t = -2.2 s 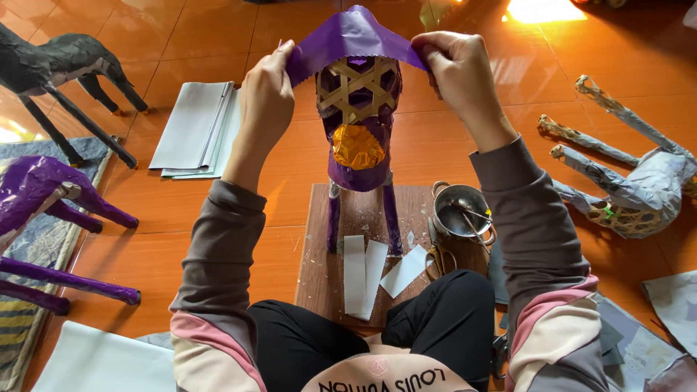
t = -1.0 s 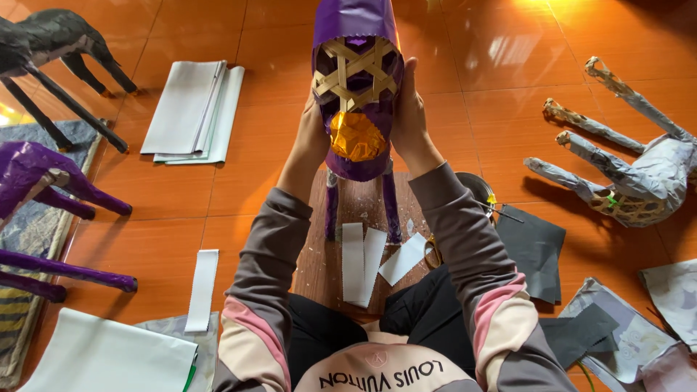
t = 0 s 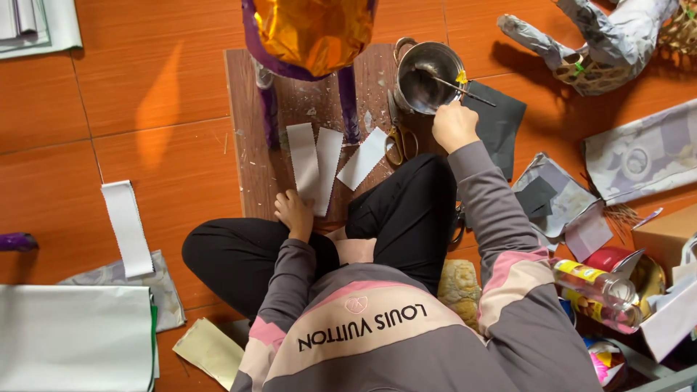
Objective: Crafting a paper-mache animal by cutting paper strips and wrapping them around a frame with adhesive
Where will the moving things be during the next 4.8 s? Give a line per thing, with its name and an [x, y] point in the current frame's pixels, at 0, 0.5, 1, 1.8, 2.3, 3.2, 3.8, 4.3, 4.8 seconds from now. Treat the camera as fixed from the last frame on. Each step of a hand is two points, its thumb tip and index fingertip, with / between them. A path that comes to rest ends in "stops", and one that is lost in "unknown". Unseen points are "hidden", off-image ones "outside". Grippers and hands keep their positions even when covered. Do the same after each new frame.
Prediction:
thin wooden glue brush: [457, 98] [412, 120] [399, 114] [301, 150] [323, 218] [312, 148] [325, 153] [325, 173] [430, 107]
left hand: [314, 202]/[294, 196] [306, 193]/[298, 194] [306, 195]/[296, 193] [313, 191]/[303, 194] [316, 212]/[312, 197] [321, 214]/[306, 194] [317, 206]/[302, 193] [304, 180]/[309, 176] [291, 171]/[303, 165]
right hand: [443, 117]/[446, 117] [416, 152]/[419, 147] [400, 148]/[386, 146] [330, 175]/[315, 159] [350, 240]/[341, 230] [337, 175]/[327, 161] [340, 171]/[335, 164] [357, 204]/[347, 190] [444, 138]/[440, 128]

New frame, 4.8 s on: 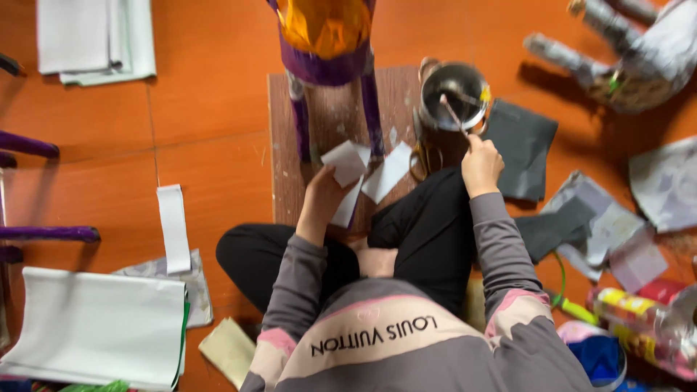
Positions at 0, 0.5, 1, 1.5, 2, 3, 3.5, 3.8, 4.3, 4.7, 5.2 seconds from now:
purple paper strip with white back: [344, 163] [347, 160] outside outside outside outside outside hidden hidden hidden hidden
purple paper strip with white back: [348, 203] [348, 203] [348, 203] [348, 203] [348, 203] [348, 203] [348, 203] [348, 203] [348, 203] [340, 186] [330, 183]
thin wooden glue brush: [455, 118] [459, 144] [459, 144] [459, 144] hidden hidden hidden hidden [451, 119] [444, 118] [423, 136]
left hand: [322, 175]/[333, 172] [335, 161]/[333, 148] [171, 47]/[184, 55] outside outside outside outside [242, 60]/[232, 39] [344, 214]/[325, 202] [337, 215]/[324, 209] [327, 211]/[316, 203]
right hand: [470, 148]/[466, 139] [365, 153]/[361, 152] outside outside outside outside outside [431, 35]/[421, 15] [431, 148]/[435, 141] [458, 147]/[458, 146] [423, 162]/[413, 161]

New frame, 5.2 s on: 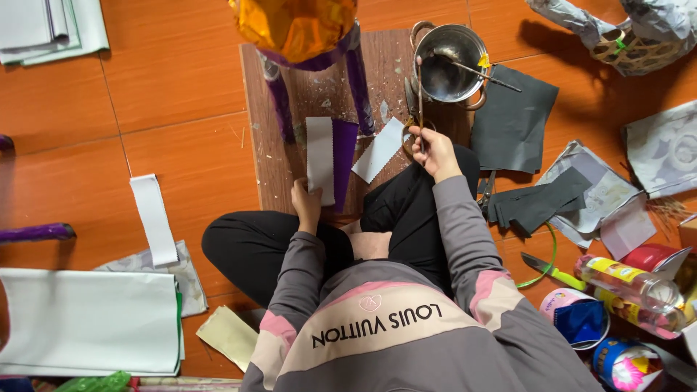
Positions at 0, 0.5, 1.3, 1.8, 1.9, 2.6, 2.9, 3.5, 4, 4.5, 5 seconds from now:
purple paper strip with white back: [320, 159] [327, 160] [328, 155] [327, 152] [325, 151] [324, 159] [326, 160] [322, 161] [314, 139] [325, 137] [319, 140]
thin wooden glue brush: [420, 100] [398, 195] [347, 189] [360, 219] [371, 213] [331, 147] [319, 141] [322, 141] [375, 131] [461, 115] [461, 115]
left hand: [319, 188]/[306, 179] [326, 187]/[315, 183] [339, 187]/[334, 188] [327, 181]/[325, 184] [325, 179]/[323, 184] [322, 185]/[318, 190] [323, 184]/[318, 189] [322, 185]/[318, 189] [302, 146]/[303, 136] [306, 143]/[315, 152] [282, 163]/[272, 150]
right hand: [422, 130]/[411, 129] [397, 191]/[389, 185] [373, 212]/[364, 199] [377, 234]/[373, 225] [383, 230]/[380, 220] [356, 174]/[344, 158] [347, 170]/[335, 151] [351, 169]/[339, 152] [415, 176]/[405, 160] [375, 125]/[363, 112] [366, 138]/[356, 135]

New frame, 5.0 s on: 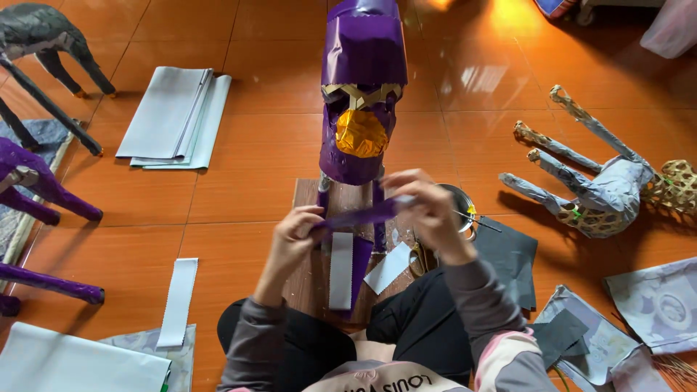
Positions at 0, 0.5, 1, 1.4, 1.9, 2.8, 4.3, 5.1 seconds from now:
purple paper strip with white back: [359, 216] [364, 93] [361, 89] [357, 93] [358, 96] [359, 99] hidden hidden
thin wooden glue brush: [452, 225] [452, 225] [452, 225] [452, 225] [452, 225] [452, 225] [454, 220] [422, 235]
left hand: [330, 232]/[326, 222] [275, 64]/[287, 85] [300, 62]/[313, 79] [311, 60]/[320, 79] [313, 65]/[326, 85] [347, 130]/[343, 112] [340, 301]/[327, 296] [351, 299]/[340, 288]
right hand: [391, 208]/[385, 205] [452, 78]/[430, 98] [422, 67]/[409, 68] [411, 80]/[402, 91] [403, 76]/[401, 83] [418, 109]/[410, 75] [463, 238]/[466, 234] [425, 269]/[415, 263]

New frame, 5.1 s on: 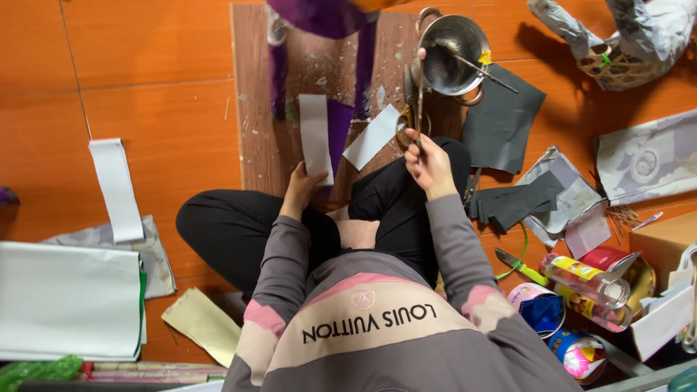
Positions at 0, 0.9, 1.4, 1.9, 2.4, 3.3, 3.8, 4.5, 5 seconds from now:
purple paper strip with white back: [316, 138] [318, 137] [320, 137] [316, 137] [316, 140] [317, 139] [325, 129] [335, 70] outside
thin wooden glue brush: [420, 96] [339, 175] [349, 198] [337, 138] [337, 123] [345, 117] [465, 79] hidden hidden
left hand: [328, 173]/[314, 158] [319, 188]/[316, 168] [314, 165]/[308, 170] [314, 165]/[306, 165] [317, 164]/[306, 159] [319, 174]/[310, 158] [317, 132]/[324, 133] [244, 48]/[253, 48] outside
right hand: [417, 138]/[405, 131] [365, 200]/[356, 189] [373, 223]/[363, 211] [354, 168]/[347, 154] [350, 147]/[344, 137] [363, 146]/[356, 130] [441, 110]/[444, 93] [454, 69]/[445, 72] outside

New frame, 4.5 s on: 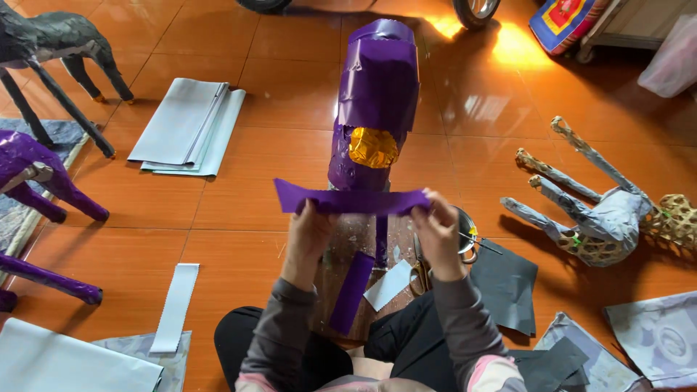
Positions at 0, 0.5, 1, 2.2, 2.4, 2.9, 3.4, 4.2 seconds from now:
purple paper strip with white back: [354, 201] [365, 125] [366, 127] [362, 132] [361, 131] [360, 133] [368, 134] [369, 134]
left hand: [311, 199]/[315, 200] [305, 124]/[313, 125] [319, 111]/[314, 101] [346, 117]/[342, 105] [345, 120]/[344, 106] [343, 128]/[341, 114] [329, 114]/[349, 98] [314, 119]/[324, 105]
right hand: [414, 208]/[410, 209] [430, 133]/[423, 132] [409, 130]/[397, 131] [390, 123]/[383, 127] [387, 123]/[381, 127] [377, 129]/[373, 132] [415, 131]/[413, 111] [427, 145]/[415, 120]

